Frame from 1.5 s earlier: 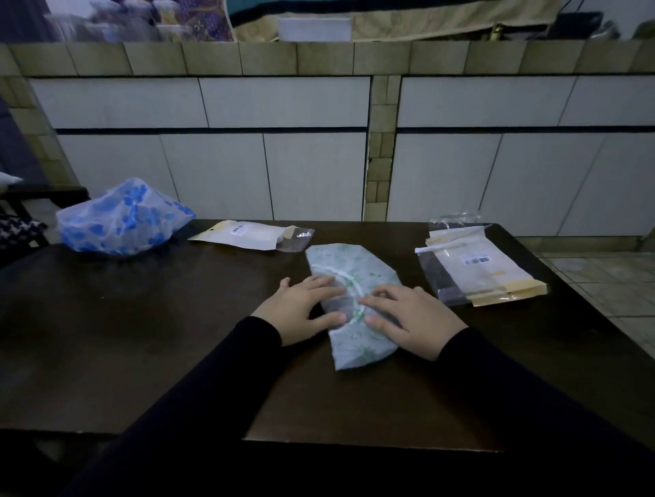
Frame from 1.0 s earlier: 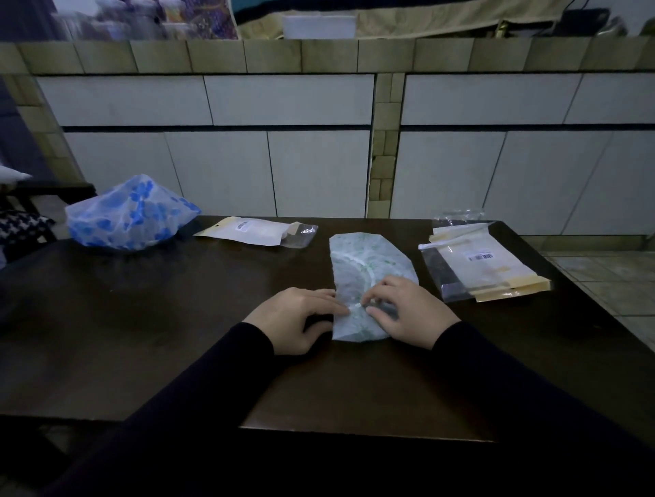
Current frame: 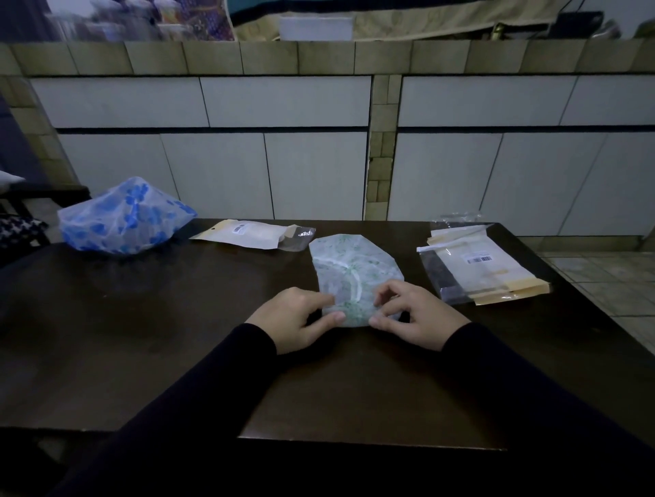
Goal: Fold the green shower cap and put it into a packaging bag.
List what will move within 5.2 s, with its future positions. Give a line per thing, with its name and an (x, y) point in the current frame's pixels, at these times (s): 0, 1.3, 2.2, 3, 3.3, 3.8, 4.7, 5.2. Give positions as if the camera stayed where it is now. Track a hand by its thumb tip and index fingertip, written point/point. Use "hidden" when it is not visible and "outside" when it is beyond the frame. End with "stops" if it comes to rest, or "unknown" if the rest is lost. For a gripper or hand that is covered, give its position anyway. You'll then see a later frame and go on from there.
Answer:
green patterned shower cap: (355, 278) (370, 274) (373, 271) (373, 267) (371, 265) (365, 269) (359, 275) (358, 269)
left hand: (345, 312)/(329, 318) (344, 313)/(340, 306) (341, 287)/(341, 288) (351, 297)/(359, 280) (352, 300)/(357, 276) (342, 306)/(347, 292) (337, 290)/(340, 285) (346, 301)/(353, 280)
right hand: (368, 322)/(370, 329) (359, 323)/(365, 315) (377, 291)/(380, 293) (381, 299)/(368, 293) (376, 303)/(370, 290) (375, 306)/(369, 291) (374, 282)/(381, 278) (366, 297)/(362, 277)

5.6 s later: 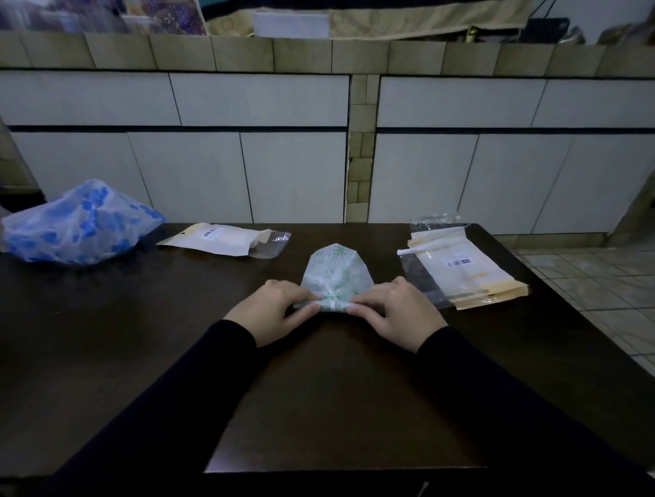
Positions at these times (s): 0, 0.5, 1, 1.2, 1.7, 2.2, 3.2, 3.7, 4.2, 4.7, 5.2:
green patterned shower cap: (336, 279) (338, 281) (338, 278) (338, 272) (334, 278) (338, 285) (339, 289) (335, 290) (338, 293) (340, 289) (338, 296)
left hand: (319, 305)/(321, 298) (313, 288)/(315, 287) (324, 283)/(323, 276) (337, 306)/(341, 282) (314, 301)/(322, 282) (317, 288)/(321, 286) (324, 300)/(335, 278) (320, 299)/(325, 283) (322, 282)/(325, 281) (325, 288)/(330, 276) (328, 307)/(329, 282)
right hand: (347, 305)/(345, 292) (357, 288)/(356, 282) (354, 287)/(351, 277) (348, 292)/(350, 289) (349, 299)/(349, 282) (359, 287)/(357, 288) (353, 289)/(351, 274) (351, 302)/(342, 277) (356, 285)/(346, 265) (351, 294)/(344, 275) (351, 300)/(344, 277)

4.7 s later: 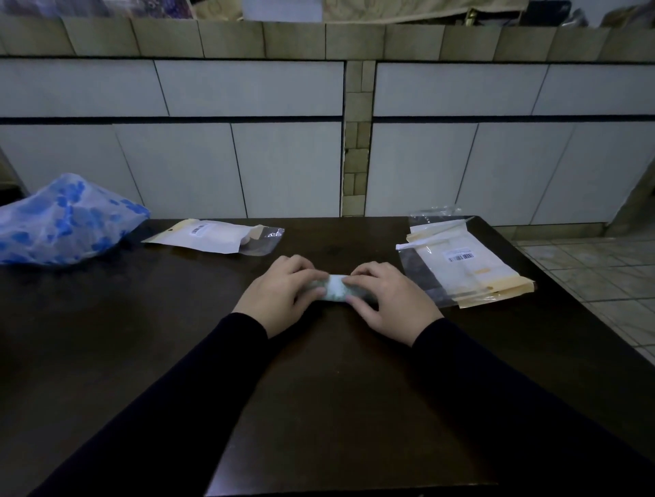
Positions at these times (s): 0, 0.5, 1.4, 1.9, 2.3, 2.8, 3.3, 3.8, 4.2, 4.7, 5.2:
green patterned shower cap: (336, 288) (334, 296) (333, 281) (326, 275) (312, 267) (315, 267) (319, 279) (317, 288) (325, 288) stops
clear plastic packaging bag with white strip: (422, 273) (422, 273) (418, 270) (419, 266) (389, 301) (380, 272) (386, 261) (378, 262) (367, 273) (359, 287) (360, 290)
left hand: (320, 287)/(325, 274) (323, 307)/(325, 280) (310, 292)/(316, 280) (304, 290)/(307, 276) (293, 285)/(293, 271) (292, 284)/(297, 267) (295, 301)/(300, 286) (294, 307)/(300, 290) (305, 311)/(306, 294) (299, 306)/(304, 290) (308, 288)/(302, 271)
right hand: (347, 294)/(340, 272) (348, 300)/(340, 275) (409, 298)/(412, 280) (386, 297)/(384, 295) (381, 279)/(365, 269) (348, 306)/(338, 289) (354, 291)/(358, 286) (366, 279)/(364, 277) (367, 265)/(368, 269) (356, 279)/(347, 259) (348, 290)/(343, 266)

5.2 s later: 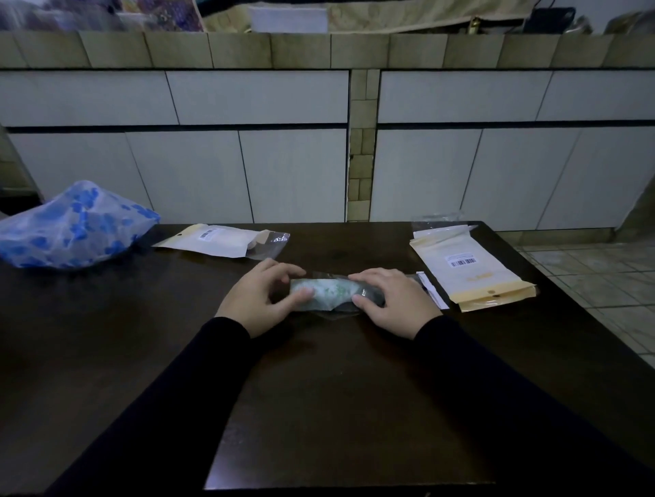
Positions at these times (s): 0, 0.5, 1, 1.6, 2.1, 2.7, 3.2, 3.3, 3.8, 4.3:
green patterned shower cap: (330, 293) (328, 293) (336, 292) (335, 295) (339, 292) (349, 292) (352, 290) (352, 290) (343, 288) (315, 267)
clear plastic packaging bag with white strip: (363, 293) (365, 295) (367, 296) (368, 298) (365, 297) (366, 295) (365, 293) (365, 293) (356, 292) (322, 269)
left hand: (313, 291)/(307, 274) (306, 305)/(304, 278) (300, 295)/(304, 273) (304, 281)/(304, 279) (320, 294)/(314, 282) (323, 283)/(326, 283) (332, 280)/(327, 275) (331, 283)/(326, 279) (293, 275)/(288, 267) (230, 293)/(205, 280)
right hand: (351, 293)/(346, 270) (348, 295)/(347, 271) (354, 297)/(348, 274) (349, 296)/(347, 270) (345, 294)/(345, 263) (346, 298)/(353, 261) (344, 296)/(357, 267) (346, 297)/(357, 267) (339, 290)/(349, 264) (304, 265)/(316, 248)

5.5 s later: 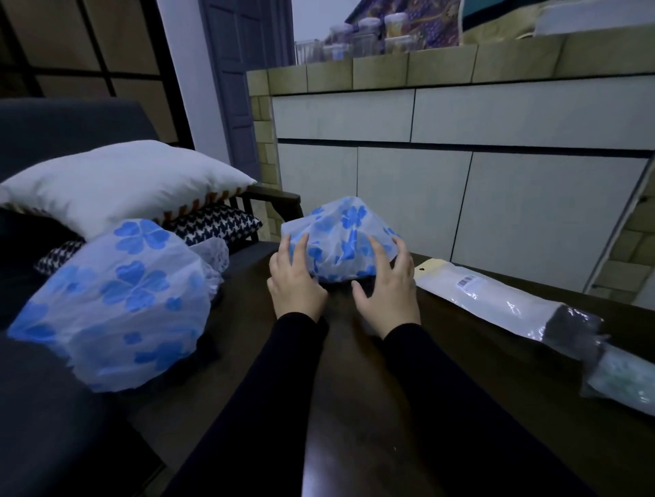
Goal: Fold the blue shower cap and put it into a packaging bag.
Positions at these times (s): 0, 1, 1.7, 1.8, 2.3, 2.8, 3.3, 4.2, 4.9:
blue floral shower cap: (342, 241) (363, 271) (540, 362) (576, 377) (640, 376) (632, 437) outside outside outside
left hand: (313, 281)/(305, 237) (332, 296)/(321, 259) (442, 363)/(442, 328) (465, 363)/(463, 347) (524, 265)/(532, 290) (498, 351)/(478, 362) (565, 427)/(579, 402) (627, 495)/(557, 394) (539, 385)/(526, 380)
right hand: (354, 281)/(372, 236) (404, 283)/(414, 274) (628, 310)/(617, 327) (654, 312)/(638, 323) outside outside outside outside outside

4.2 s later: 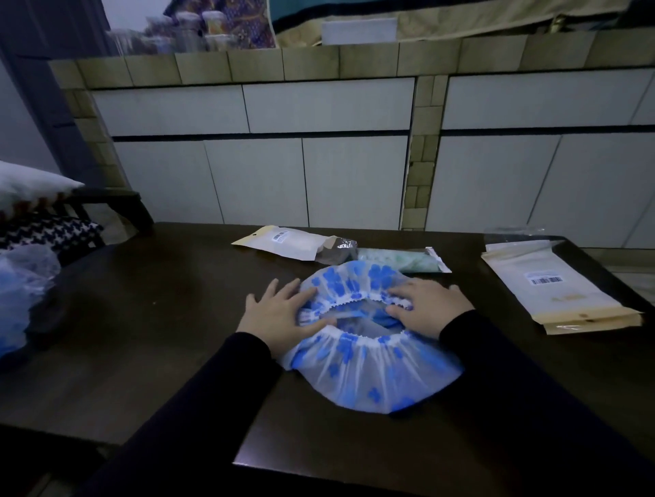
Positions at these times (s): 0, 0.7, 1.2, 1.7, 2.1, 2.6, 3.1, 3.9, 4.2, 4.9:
blue floral shower cap: (366, 334) (366, 336) (360, 323) (354, 332) (345, 331) (340, 342) (344, 350) (337, 350) (337, 361) (339, 344)
left hand: (334, 319)/(317, 285) (296, 280)/(289, 279) (358, 298)/(321, 271) (360, 315)/(336, 272) (379, 389)/(361, 310) (356, 322)/(329, 278) (322, 301)/(307, 274) (338, 394)/(335, 324) (292, 394)/(297, 354) (276, 417)/(294, 371)
right hand: (383, 303)/(386, 287) (382, 307)/(390, 288) (362, 314)/(366, 281) (393, 297)/(382, 281) (384, 335)/(383, 298) (357, 316)/(355, 284) (352, 294)/(354, 272) (364, 377)/(352, 322) (397, 426)/(383, 381) (414, 390)/(405, 385)

